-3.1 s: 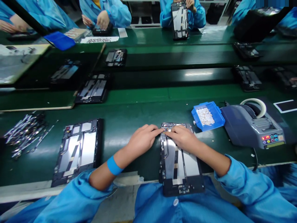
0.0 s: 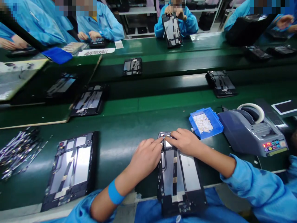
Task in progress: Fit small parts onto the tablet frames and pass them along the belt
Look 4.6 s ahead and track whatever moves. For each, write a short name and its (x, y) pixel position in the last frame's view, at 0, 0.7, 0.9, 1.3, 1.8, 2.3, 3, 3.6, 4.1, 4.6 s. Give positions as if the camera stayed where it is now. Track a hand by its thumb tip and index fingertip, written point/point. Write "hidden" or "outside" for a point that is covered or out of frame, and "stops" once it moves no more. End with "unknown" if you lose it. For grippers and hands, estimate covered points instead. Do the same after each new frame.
black tablet frame with silver panel: (180, 173) (180, 173) (180, 173) (180, 173) (180, 173) (180, 173) (180, 173) (183, 176) (112, 165) (52, 179)
left hand: (159, 151)/(162, 152) (163, 139)/(163, 142) (163, 137)/(163, 141) (163, 137)/(163, 141) (163, 139)/(163, 139) (163, 138)/(162, 138) (160, 145)/(162, 137) (159, 172)/(160, 155) (88, 172)/(89, 157) (53, 172)/(50, 168)
right hand: (172, 141)/(166, 138) (173, 140)/(168, 139) (173, 140)/(167, 139) (173, 140)/(168, 139) (173, 140)/(168, 138) (173, 140)/(167, 139) (173, 141)/(168, 138) (198, 160)/(193, 150) (180, 181)/(172, 162) (183, 158)/(177, 153)

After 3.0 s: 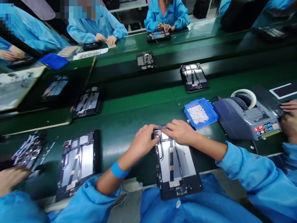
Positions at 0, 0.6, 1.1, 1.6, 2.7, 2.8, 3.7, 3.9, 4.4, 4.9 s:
black tablet frame with silver panel: (177, 162) (177, 162) (113, 157) (61, 173) (58, 170) stops
left hand: (156, 137)/(158, 130) (156, 162)/(156, 147) (90, 165)/(91, 152) (61, 167)/(57, 163) (156, 132)/(157, 130) (159, 135)/(159, 132) (157, 135)/(159, 136) (156, 135)/(155, 138) (158, 136)/(156, 137) (158, 137)/(158, 138)
right hand: (168, 133)/(163, 131) (192, 149)/(188, 140) (174, 168)/(166, 151) (178, 148)/(173, 144) (160, 130)/(159, 131) (161, 131)/(159, 131) (173, 126)/(171, 129) (205, 111)/(206, 113) (160, 135)/(160, 136) (163, 133)/(162, 136)

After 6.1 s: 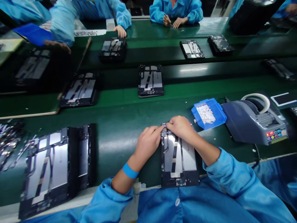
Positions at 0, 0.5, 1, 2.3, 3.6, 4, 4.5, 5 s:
left hand: (159, 133)/(164, 126) (159, 132)/(164, 127) (159, 121)/(162, 118) (198, 147)/(192, 141) (166, 126)/(165, 129) (166, 124)/(167, 127) stops
right hand: (168, 124)/(171, 129) (171, 126)/(168, 126) (173, 135)/(165, 130) (219, 145)/(215, 148) (174, 129)/(168, 125) stops

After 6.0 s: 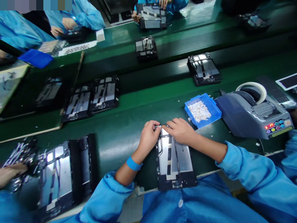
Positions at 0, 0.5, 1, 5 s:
stack of black tablet frames with loose cable: (105, 94) (105, 94) (105, 94) (41, 106)
right hand: (168, 131)/(164, 127) (169, 131)/(164, 127) (169, 131)/(163, 127) (49, 98)/(56, 100)

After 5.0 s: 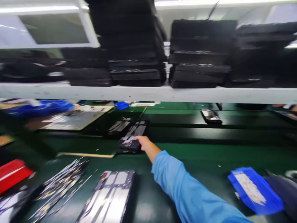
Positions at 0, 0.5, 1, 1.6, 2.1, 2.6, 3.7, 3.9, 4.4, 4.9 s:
stack of black tablet frames with loose cable: (133, 136) (165, 176) outside outside outside outside stops

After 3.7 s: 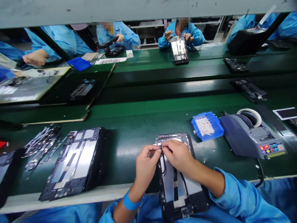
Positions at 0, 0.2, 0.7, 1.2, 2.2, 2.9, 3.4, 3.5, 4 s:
left hand: (159, 149)/(158, 149) (159, 151)/(158, 151) (158, 149)/(157, 150) (158, 150)/(156, 150) (160, 150)/(157, 150) (159, 151)/(158, 150) (148, 153)/(153, 148) (150, 152)/(155, 148) (152, 152)/(159, 145)
right hand: (164, 148)/(161, 148) (164, 148)/(160, 148) (189, 132)/(187, 135) (166, 150)/(165, 152) (170, 149)/(168, 151) (202, 131)/(201, 135) (163, 143)/(165, 148) (163, 142)/(165, 148) (161, 143)/(165, 146)

